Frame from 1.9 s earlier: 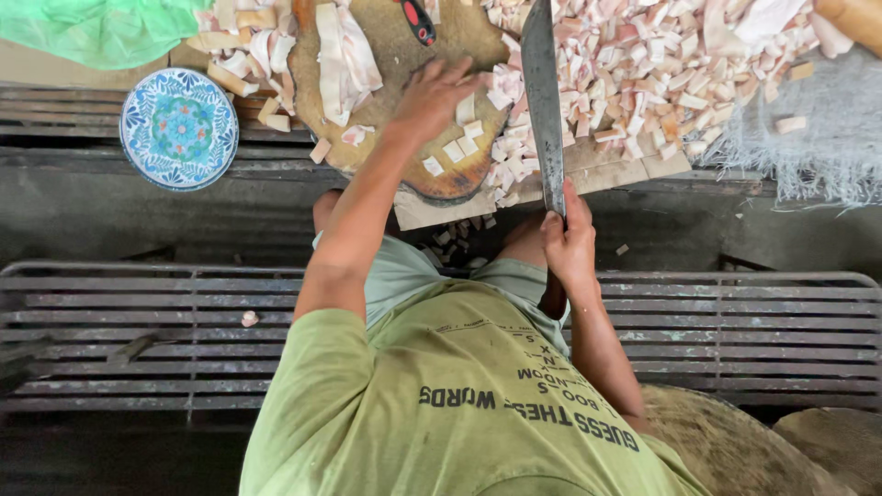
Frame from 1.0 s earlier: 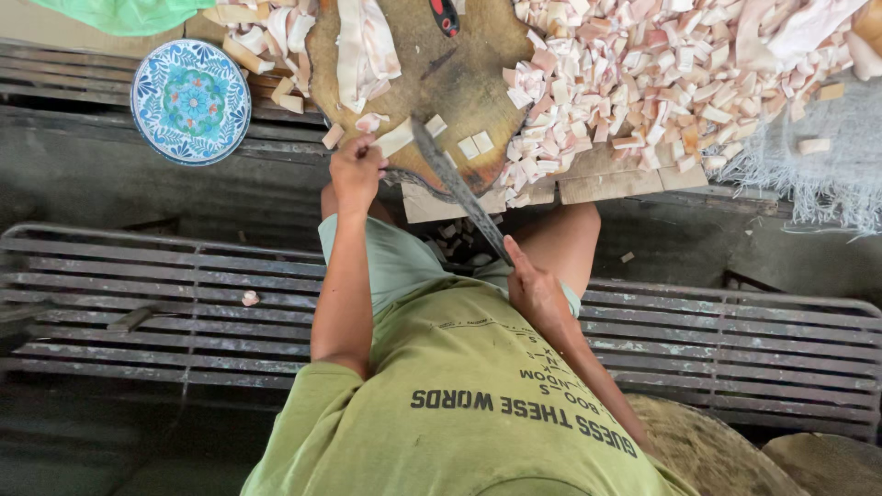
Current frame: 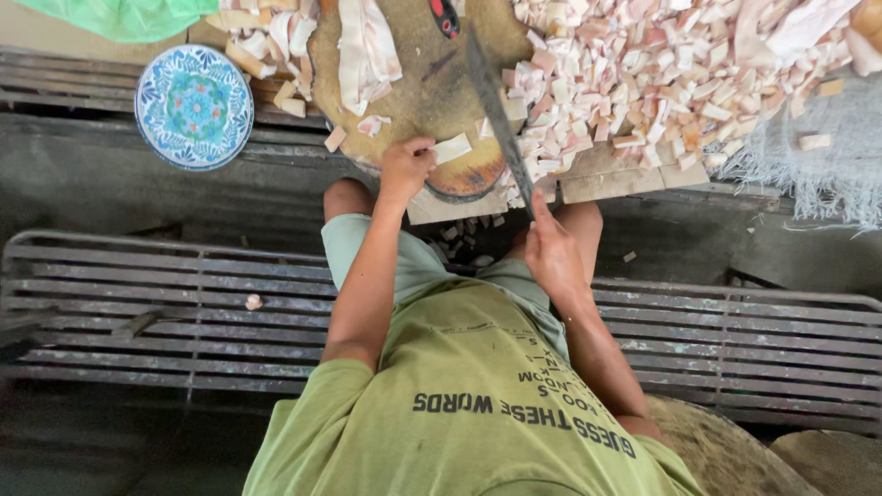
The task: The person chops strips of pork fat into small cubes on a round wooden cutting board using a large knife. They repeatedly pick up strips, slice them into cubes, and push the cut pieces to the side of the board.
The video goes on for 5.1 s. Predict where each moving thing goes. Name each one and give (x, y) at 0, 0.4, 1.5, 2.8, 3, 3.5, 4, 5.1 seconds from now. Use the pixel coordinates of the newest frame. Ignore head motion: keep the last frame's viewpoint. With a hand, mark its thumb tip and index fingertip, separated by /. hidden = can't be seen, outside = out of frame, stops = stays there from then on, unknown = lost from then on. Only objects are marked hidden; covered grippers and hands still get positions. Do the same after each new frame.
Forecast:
large knife: (504, 131) (481, 146) (529, 118) (593, 130) (563, 137) (610, 114) (542, 117) (521, 124)
wide pork fat strip: (353, 58) (353, 58) (366, 44) (481, 106) (489, 125) (455, 154) (462, 152) (470, 156)
left hand: (434, 152)/(434, 142) (442, 151)/(441, 141) (371, 104)/(356, 74) (462, 106)/(470, 95) (471, 162)/(466, 134) (427, 187)/(432, 157) (443, 177)/(445, 148) (458, 171)/(461, 148)
right hand: (535, 230)/(541, 192) (524, 236)/(524, 197) (570, 196)/(566, 160) (588, 215)/(606, 174) (573, 225)/(583, 186) (586, 217)/(617, 186) (560, 224)/(572, 188) (550, 224)/(556, 185)

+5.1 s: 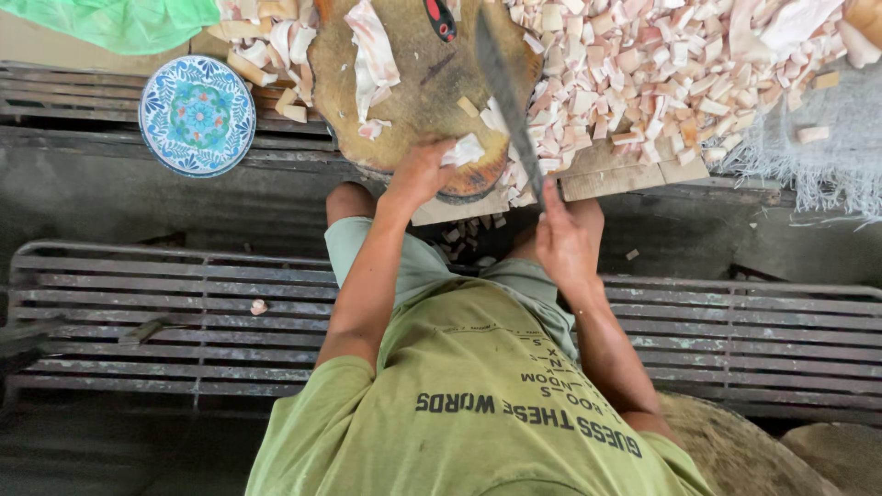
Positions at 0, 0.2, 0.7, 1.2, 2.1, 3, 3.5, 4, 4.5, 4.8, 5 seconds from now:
large knife: (513, 117) (594, 112) (558, 105) (518, 107) (462, 148) (486, 132) (586, 77) (557, 131) (546, 136) (563, 125) (635, 101)
long pork fat strip: (367, 80) (367, 80) (367, 80) (367, 80) (367, 80) (367, 80) (367, 80) (369, 53) (403, 42) (490, 128) (485, 129)
left hand: (452, 165)/(454, 142) (465, 159)/(465, 131) (440, 171)/(433, 141) (441, 162)/(441, 149) (440, 164)/(439, 154) (419, 150)/(422, 139) (381, 105)/(367, 80) (363, 81)/(360, 69) (408, 91)/(403, 60) (443, 162)/(458, 141) (448, 163)/(453, 142)
right hand: (544, 219)/(549, 179) (575, 208)/(599, 175) (563, 213)/(580, 176) (548, 217)/(558, 178) (514, 237)/(505, 194) (525, 233)/(527, 193) (603, 171)/(609, 134) (560, 203)/(571, 167) (551, 211)/(562, 174) (567, 212)/(582, 170) (603, 198)/(635, 166)

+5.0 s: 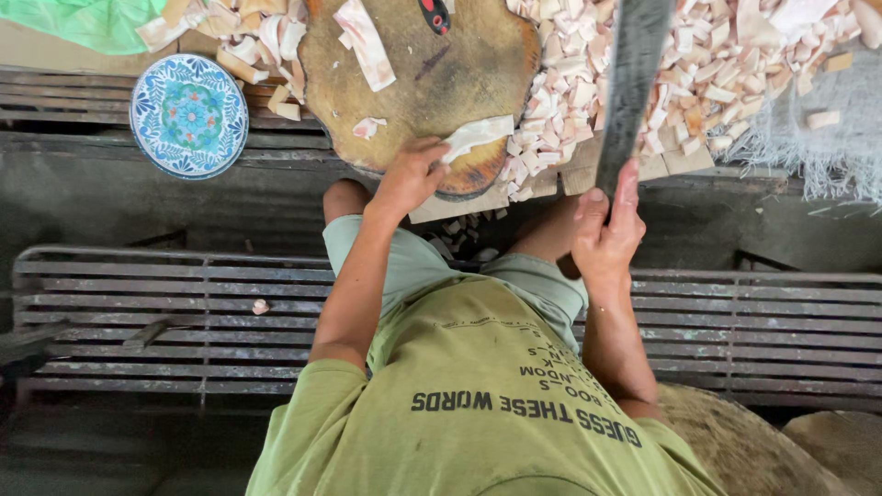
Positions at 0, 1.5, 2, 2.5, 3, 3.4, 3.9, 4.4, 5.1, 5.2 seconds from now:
large knife: (627, 103) (525, 147) (468, 164) (537, 113) (489, 139) (509, 122) (513, 120) (497, 129) (479, 151) (489, 134)
long pork fat strip: (477, 135) (435, 100) (403, 100) (484, 150) (460, 160) (474, 156) (472, 155) (469, 153) (458, 159) (454, 160)
left hand: (443, 168)/(448, 147) (438, 133)/(431, 126) (400, 105)/(405, 98) (446, 164)/(458, 145) (444, 185)/(444, 163) (455, 177)/(454, 156) (458, 175)/(452, 146) (460, 170)/(454, 142) (445, 177)/(436, 157) (432, 162)/(423, 145)
right hand: (597, 201)/(629, 169) (550, 236)/(557, 199) (516, 241)/(515, 204) (559, 201)/(566, 164) (530, 229)/(529, 191) (537, 232)/(543, 195) (538, 227)/(542, 187) (528, 231)/(529, 195) (526, 235)/(527, 195) (533, 232)/(540, 193)

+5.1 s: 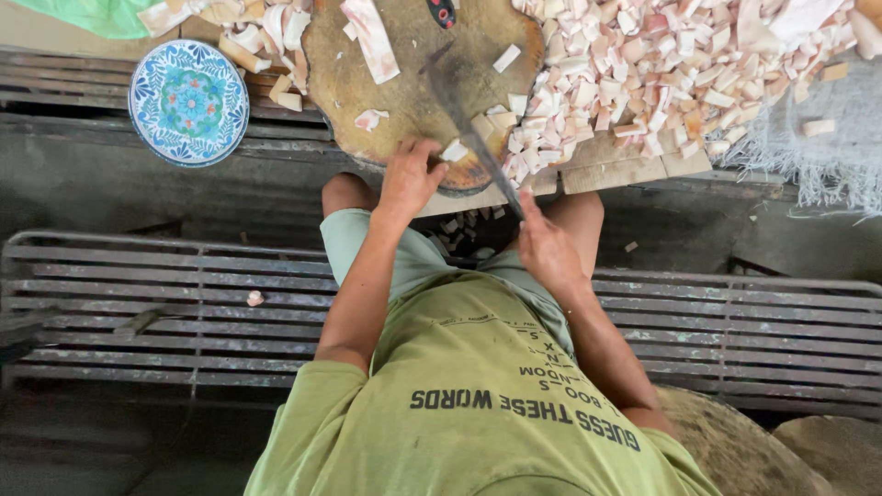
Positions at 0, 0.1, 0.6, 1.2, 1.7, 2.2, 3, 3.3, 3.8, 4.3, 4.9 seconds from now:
large knife: (477, 142) (487, 125) (538, 95) (554, 128) (547, 135) (549, 142) (547, 148) (541, 130) (696, 132) (565, 107) (543, 108)
pinkish pork fat strip: (371, 39) (371, 39) (371, 39) (363, 22) (388, 14) (397, 25) (461, 84) (472, 124) (465, 143) (459, 141) (448, 148)
left hand: (441, 169)/(433, 148) (429, 153)/(420, 136) (401, 74)/(364, 54) (376, 58)/(354, 30) (411, 53)/(380, 13) (406, 60)/(394, 55) (428, 122)/(441, 95) (435, 163)/(456, 138) (451, 164)/(450, 142) (450, 166)/(446, 135) (435, 173)/(428, 145)
right hand: (522, 227)/(524, 187) (530, 225)/(538, 185) (570, 176)/(575, 140) (559, 198)/(565, 165) (554, 212)/(563, 180) (555, 216)/(563, 180) (553, 225)/(564, 182) (553, 225)/(566, 183) (606, 212)/(666, 207) (567, 207)/(590, 168) (558, 206)/(571, 167)

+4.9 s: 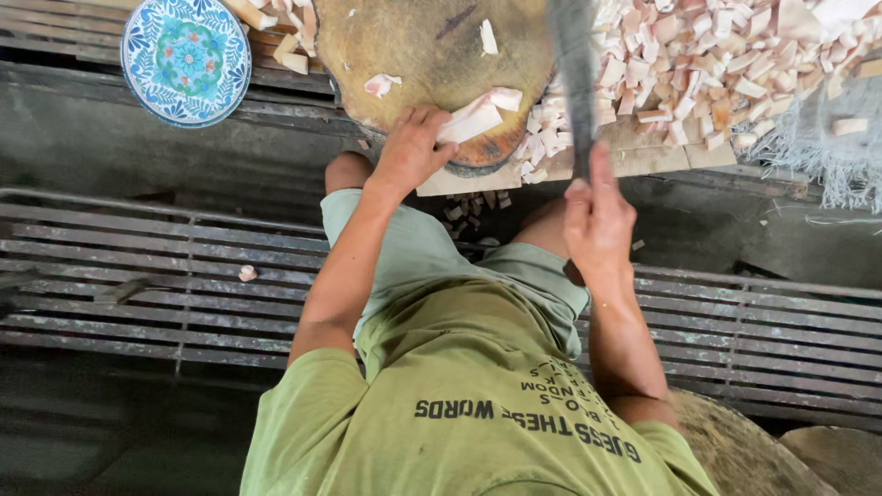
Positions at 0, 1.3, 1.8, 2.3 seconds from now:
large knife: (577, 83) (508, 84) (539, 81) (468, 114)
pinkish pork fat strip: (470, 121) (463, 122) (455, 123) (450, 126)
left hand: (452, 148)/(448, 118) (457, 139)/(449, 115) (453, 144)/(438, 112) (418, 130)/(407, 121)
right hand: (582, 189)/(602, 148) (531, 194)/(536, 158) (539, 196)/(552, 164) (529, 223)/(526, 181)

